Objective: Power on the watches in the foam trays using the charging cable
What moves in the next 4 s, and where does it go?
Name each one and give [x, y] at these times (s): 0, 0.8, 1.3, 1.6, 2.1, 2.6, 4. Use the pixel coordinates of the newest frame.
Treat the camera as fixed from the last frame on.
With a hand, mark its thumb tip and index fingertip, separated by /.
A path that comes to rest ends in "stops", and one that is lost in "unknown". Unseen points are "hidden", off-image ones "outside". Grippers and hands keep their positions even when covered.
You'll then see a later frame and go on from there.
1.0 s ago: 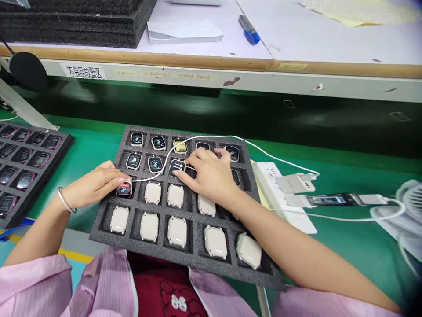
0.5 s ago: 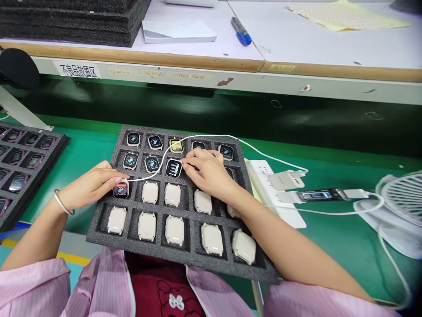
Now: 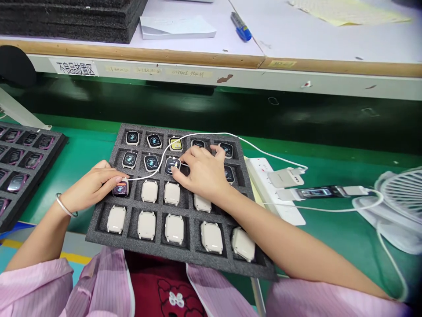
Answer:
white charging cable: [201, 134] [201, 134] [201, 134] [217, 132] [208, 128] [204, 127] [201, 127]
white charging cable with USB tester: [326, 210] [324, 209] [336, 215] [350, 213] [362, 212] [350, 213] [359, 209]
left hand: [123, 180]/[130, 183] [122, 180]/[128, 185] [122, 177]/[122, 179] [152, 195]/[151, 199] [158, 194]/[156, 186] [153, 181]/[150, 179] [151, 182]/[151, 182]
right hand: [173, 165]/[178, 165] [182, 162]/[177, 165] [227, 176]/[222, 177] [258, 206]/[251, 207] [266, 208]/[248, 208] [258, 197]/[243, 201] [256, 190]/[243, 192]

